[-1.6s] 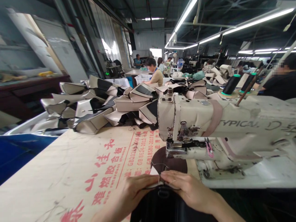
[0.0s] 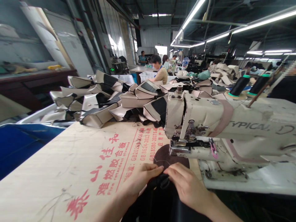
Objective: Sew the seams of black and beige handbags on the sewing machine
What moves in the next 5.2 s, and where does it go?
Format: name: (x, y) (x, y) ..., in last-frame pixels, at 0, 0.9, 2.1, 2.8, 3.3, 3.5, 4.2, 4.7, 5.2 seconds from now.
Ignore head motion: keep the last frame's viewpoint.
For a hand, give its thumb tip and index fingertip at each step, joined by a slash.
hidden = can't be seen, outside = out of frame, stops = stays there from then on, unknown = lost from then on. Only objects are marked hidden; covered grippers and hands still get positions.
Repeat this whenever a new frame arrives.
black and beige handbag: (158, 200) (156, 200) (153, 174) (145, 162) (134, 172) (133, 173) (135, 160) (134, 164) (133, 167)
left hand: (165, 166)/(160, 178) (150, 176)/(158, 172) (162, 142)/(160, 148) unknown
right hand: (172, 178)/(163, 177) (165, 175)/(156, 173) (171, 153)/(166, 162) (173, 145)/(166, 152) (173, 146)/(169, 154) (174, 146)/(169, 154) (173, 147)/(167, 150) (174, 146)/(168, 153) (173, 144)/(169, 153)

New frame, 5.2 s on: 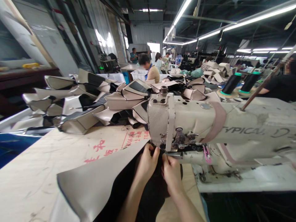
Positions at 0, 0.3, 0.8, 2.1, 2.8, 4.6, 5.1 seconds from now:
black and beige handbag: (116, 187) (116, 186) (114, 189) (114, 187) (114, 190) hidden (115, 195)
left hand: (159, 150)/(157, 149) (159, 150)/(156, 149) (160, 150)/(157, 150) (160, 144)/(160, 145) (160, 144)/(160, 142) unknown
right hand: (164, 154)/(159, 164) (225, 166)/(223, 162) (255, 182)/(260, 170) (264, 172)/(271, 158) (249, 175)/(261, 165) unknown

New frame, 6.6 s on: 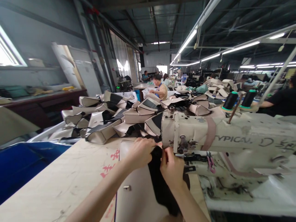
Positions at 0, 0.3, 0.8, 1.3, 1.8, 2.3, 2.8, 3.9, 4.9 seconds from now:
black and beige handbag: (146, 185) (125, 188) outside outside (161, 221) (165, 216) (163, 219) (163, 216) outside
right hand: (166, 152)/(165, 155) (171, 188)/(167, 183) (134, 213)/(149, 183) (150, 204)/(141, 190) (171, 195)/(163, 185) (171, 191)/(165, 186) (170, 200)/(167, 197) (167, 192)/(171, 200) (165, 188)/(164, 194)

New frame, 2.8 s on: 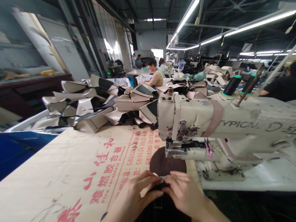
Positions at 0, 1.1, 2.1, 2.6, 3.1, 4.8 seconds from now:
black and beige handbag: (158, 208) (158, 205) (153, 214) (134, 207) (158, 197) (141, 169)
left hand: (160, 191)/(163, 185) (150, 185)/(165, 175) (150, 189)/(155, 179) (146, 177)/(160, 173) (156, 175)/(164, 169) unknown
right hand: (165, 188)/(162, 185) (162, 181)/(167, 188) (160, 177)/(159, 182) (167, 169)/(166, 175) (168, 172)/(166, 177) (167, 152)/(159, 158)

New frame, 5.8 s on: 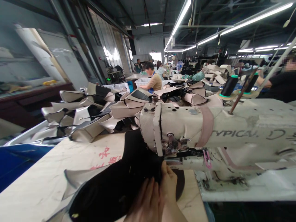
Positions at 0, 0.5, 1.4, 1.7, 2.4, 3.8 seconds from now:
black and beige handbag: (116, 184) (115, 175) (118, 167) (117, 167) (119, 166) (117, 164)
left hand: (158, 190)/(156, 179) (159, 157)/(155, 163) (156, 157)/(156, 167) (157, 157)/(156, 166) stops
right hand: (165, 160)/(156, 167) (163, 162)/(157, 168) (161, 161)/(160, 170) (162, 161)/(163, 173) (163, 160)/(163, 174) unknown

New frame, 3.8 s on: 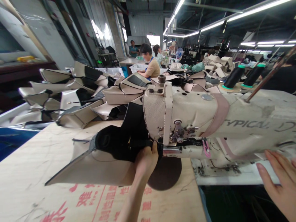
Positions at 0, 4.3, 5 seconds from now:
black and beige handbag: (111, 152) (80, 172) (31, 186)
left hand: (154, 143)/(154, 155) (104, 183)/(116, 165) (78, 176)/(90, 163)

